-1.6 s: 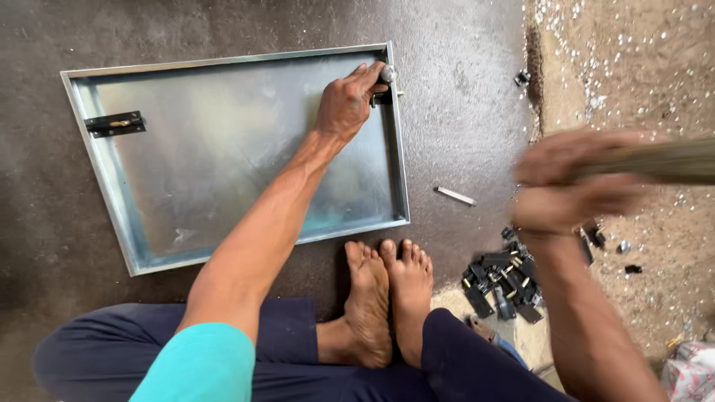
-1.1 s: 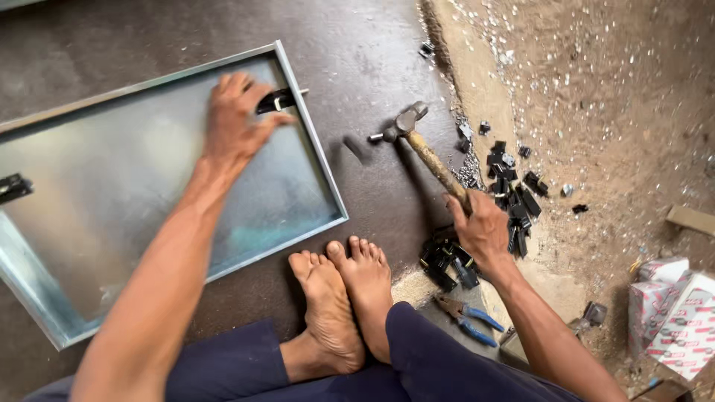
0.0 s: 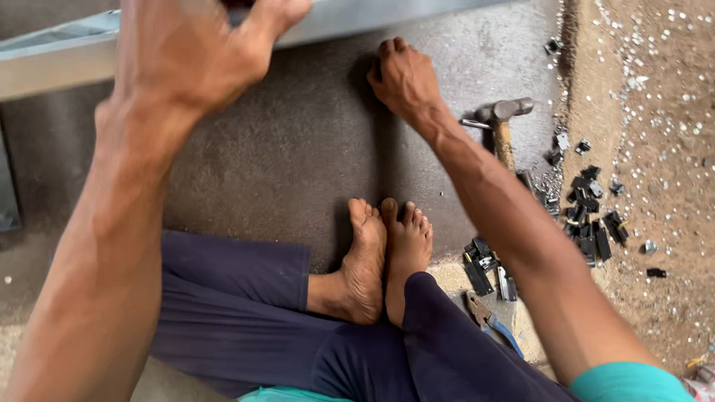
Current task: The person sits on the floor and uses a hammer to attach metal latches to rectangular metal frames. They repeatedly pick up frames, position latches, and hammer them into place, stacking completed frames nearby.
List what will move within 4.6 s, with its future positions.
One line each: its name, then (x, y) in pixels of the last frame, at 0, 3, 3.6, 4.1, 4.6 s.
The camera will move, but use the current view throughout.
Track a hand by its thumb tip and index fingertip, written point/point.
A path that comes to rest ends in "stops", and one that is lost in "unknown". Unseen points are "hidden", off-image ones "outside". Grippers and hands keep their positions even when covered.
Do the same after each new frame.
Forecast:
wooden-handled ball-peen hammer: (503, 143) (567, 51) (415, 113) (481, 108) (469, 149)
rectangular metal frame with two latches: (257, 28) (245, 86) (245, 86) (245, 86) (205, 143)
right hand: (372, 72)/(389, 53) (510, 153)/(484, 163) (431, 170)/(427, 183) (495, 160)/(511, 169) (353, 221)/(348, 205)

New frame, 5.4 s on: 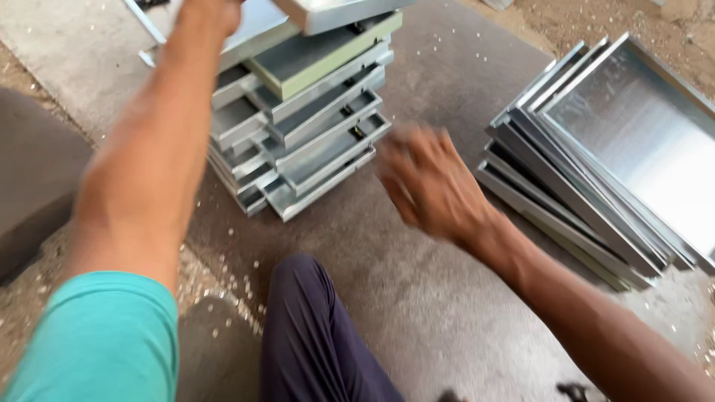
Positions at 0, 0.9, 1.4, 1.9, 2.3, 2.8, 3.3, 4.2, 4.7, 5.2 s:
rectangular sheet-metal frame: (642, 145) outside (557, 306) (538, 319) (498, 297) stops
black sliding bolt latch: hidden hidden hidden hidden outside outside outside (500, 351) (497, 345) (504, 355)
left hand: (351, 75)/(308, 46) (598, 275)/(585, 240) (498, 363)/(479, 352) (513, 401)/(511, 380) outside outside outside (504, 364)/(510, 351) (499, 351)/(504, 348) (511, 356)/(507, 357)
right hand: (382, 180)/(377, 155) (707, 226)/(696, 210) outside/(541, 397) outside outside outside outside outside outside outside

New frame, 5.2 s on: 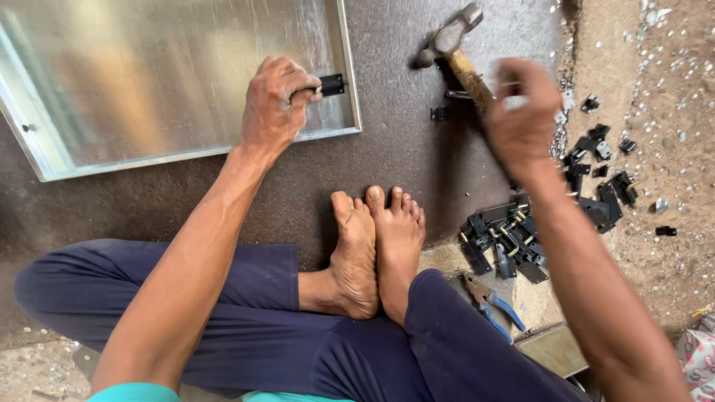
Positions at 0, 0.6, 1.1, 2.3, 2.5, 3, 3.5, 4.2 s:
wooden-handled ball-peen hammer: (474, 85) (474, 85) (474, 85) (425, 105) (423, 103) (479, 219) (473, 137) (458, 130)
black sliding bolt latch: (324, 86) (338, 85) (362, 75) (370, 75) (362, 77) stops
thin steel punch: (461, 95) (461, 95) (461, 95) (461, 95) (461, 95) (445, 62) (374, 59) (348, 35)
left hand: (318, 87)/(317, 91) (329, 90)/(323, 80) (355, 84)/(348, 72) (354, 76)/(347, 80) (349, 83)/(344, 78) (452, 71)/(466, 59) (374, 67)/(381, 52) (367, 51)/(372, 45)
right hand: (503, 71)/(498, 72) (351, 94)/(364, 96) (382, 87)/(396, 84) (430, 169)/(435, 184) (436, 163)/(438, 187) (480, 269)/(476, 290) (486, 209)/(473, 228) (471, 191)/(474, 219)

